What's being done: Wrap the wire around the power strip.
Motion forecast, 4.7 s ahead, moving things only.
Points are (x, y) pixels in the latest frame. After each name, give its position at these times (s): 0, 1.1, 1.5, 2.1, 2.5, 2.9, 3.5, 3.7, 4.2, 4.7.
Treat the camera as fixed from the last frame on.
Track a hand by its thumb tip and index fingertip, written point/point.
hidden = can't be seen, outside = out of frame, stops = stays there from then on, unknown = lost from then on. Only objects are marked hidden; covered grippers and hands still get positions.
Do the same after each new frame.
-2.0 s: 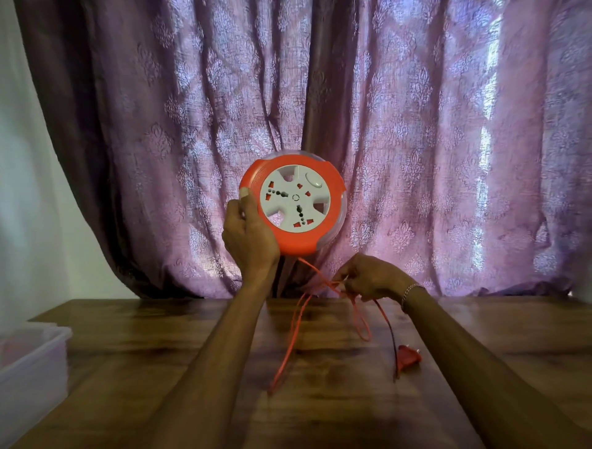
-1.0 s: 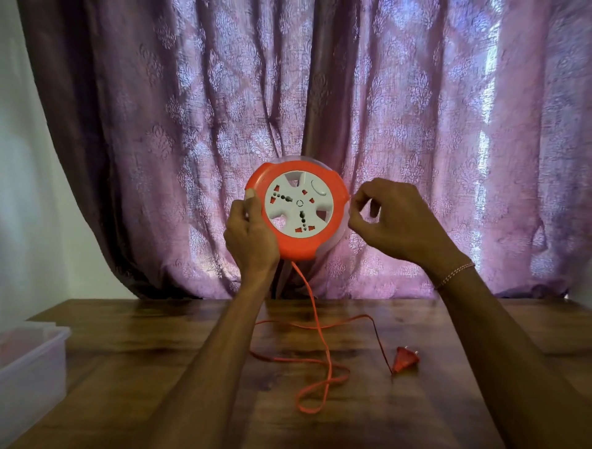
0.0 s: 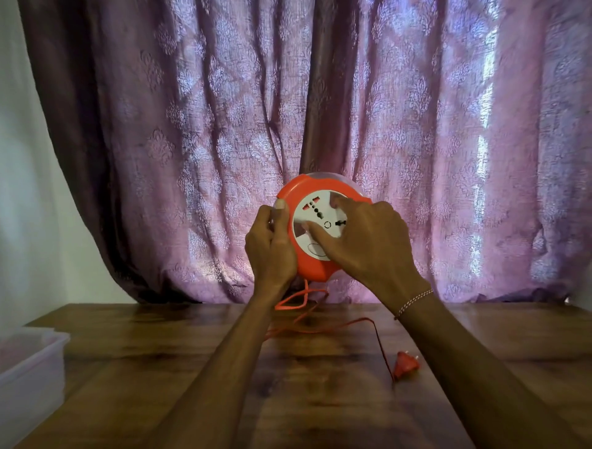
round orange and white power strip reel with cord: (322, 225) (324, 230) (304, 213) (291, 211) (293, 209) (295, 210) (288, 212) (293, 215) (315, 227) (320, 227)
left hand: (277, 200)/(282, 230) (284, 200)/(286, 230) (256, 194)/(269, 214) (239, 195)/(257, 211) (240, 196)/(259, 211) (241, 197)/(259, 213) (237, 193)/(255, 214) (244, 192)/(260, 213) (278, 195)/(283, 223) (279, 196)/(281, 226)
right hand: (307, 219)/(332, 198) (303, 234)/(321, 193) (301, 258)/(299, 250) (294, 273)/(305, 268) (291, 305)/(297, 309) (297, 281)/(300, 278) (295, 305)/(317, 302) (307, 270)/(321, 265) (328, 252)/(294, 234) (299, 234)/(319, 194)

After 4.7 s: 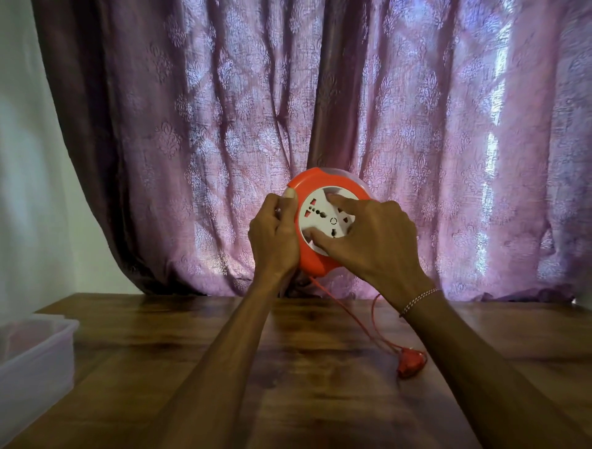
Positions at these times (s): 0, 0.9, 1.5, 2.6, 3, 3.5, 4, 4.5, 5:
right hand: (308, 227)/(328, 188) (333, 249)/(308, 229) (304, 222)/(329, 187) (318, 207)/(337, 192) (332, 229)/(319, 214) (337, 234)/(307, 223) (310, 226)/(331, 192) (343, 240)/(311, 230) (319, 236)/(317, 197)

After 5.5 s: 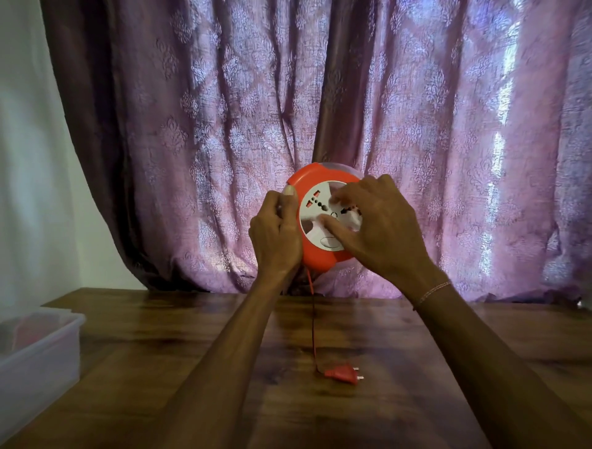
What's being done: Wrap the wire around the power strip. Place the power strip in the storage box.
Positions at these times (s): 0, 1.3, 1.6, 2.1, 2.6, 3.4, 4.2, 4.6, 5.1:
round orange and white power strip reel with cord: (328, 216) (330, 220) (333, 224) (335, 226) (335, 224) (290, 233) (76, 294) (106, 294) (271, 265)
clear plastic storage box with red latches: (35, 366) (35, 366) (35, 366) (35, 366) (35, 366) (35, 366) outside (34, 413) (257, 380)
left hand: (286, 187)/(290, 216) (291, 189)/(292, 218) (295, 191)/(295, 220) (296, 192)/(295, 221) (299, 190)/(297, 221) (226, 207)/(250, 225) outside (70, 385)/(45, 382) (253, 376)/(233, 363)
right hand: (323, 216)/(333, 199) (345, 252)/(312, 232) (334, 245)/(314, 227) (326, 247)/(321, 206) (313, 235)/(337, 199) (288, 232)/(298, 226) (85, 282)/(123, 270) (116, 276)/(147, 271) (283, 245)/(286, 251)

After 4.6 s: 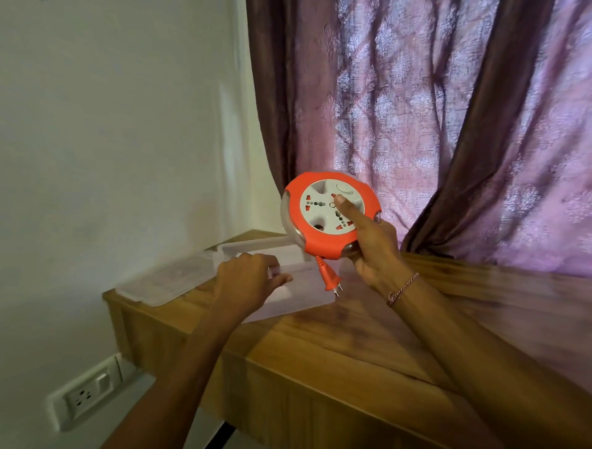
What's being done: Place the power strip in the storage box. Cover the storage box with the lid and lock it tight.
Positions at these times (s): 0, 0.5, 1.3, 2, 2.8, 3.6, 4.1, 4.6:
round orange and white power strip reel with cord: (331, 212) (438, 204) (451, 281) (450, 295) stops
clear plastic storage box with red latches: (278, 280) (410, 296) (466, 314) (466, 312) (456, 305) stops
clear plastic lid: (168, 279) (168, 279) (168, 279) (168, 279) (168, 279) (182, 266) (241, 237) (400, 208)
left hand: (291, 271)/(275, 269) (410, 290)/(390, 282) (436, 312)/(417, 251) (436, 311)/(415, 252) (245, 267)/(220, 250) (185, 286)/(139, 270) (210, 238)/(164, 233) (328, 194)/(316, 215)
right hand: (333, 203)/(339, 206) (449, 190)/(445, 199) (455, 267)/(455, 264) (456, 286)/(473, 303) (252, 257)/(267, 246) (203, 260)/(216, 246) (284, 213)/(296, 223) (431, 204)/(430, 194)

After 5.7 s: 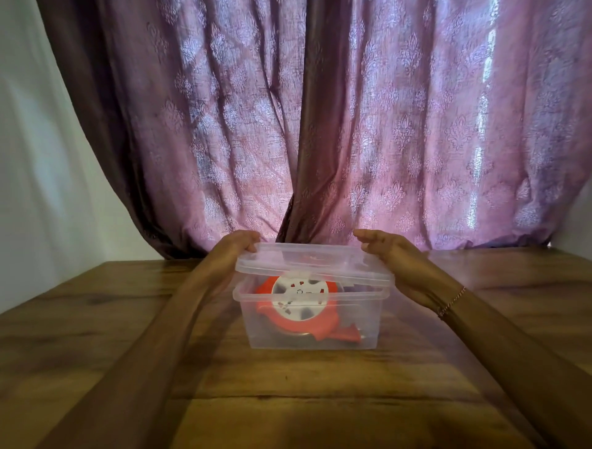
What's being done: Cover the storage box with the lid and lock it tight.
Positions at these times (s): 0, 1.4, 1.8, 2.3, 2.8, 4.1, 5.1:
round orange and white power strip reel with cord: (300, 298) (300, 298) (300, 298) (300, 298) (300, 298) (1, 331) outside
clear plastic storage box with red latches: (313, 310) (313, 311) (311, 310) (311, 309) (310, 307) (14, 343) outside
clear plastic lid: (313, 262) (311, 272) (310, 271) (310, 271) (309, 269) (11, 304) outside
left hand: (250, 250)/(264, 243) (254, 263)/(256, 272) (250, 268)/(247, 275) (255, 283)/(256, 266) (255, 282)/(259, 263) (5, 341)/outside outside
right hand: (362, 250)/(351, 234) (351, 260)/(365, 259) (359, 267)/(372, 269) (364, 276)/(369, 264) (365, 271)/(364, 260) (63, 272)/(81, 276) outside/(3, 296)

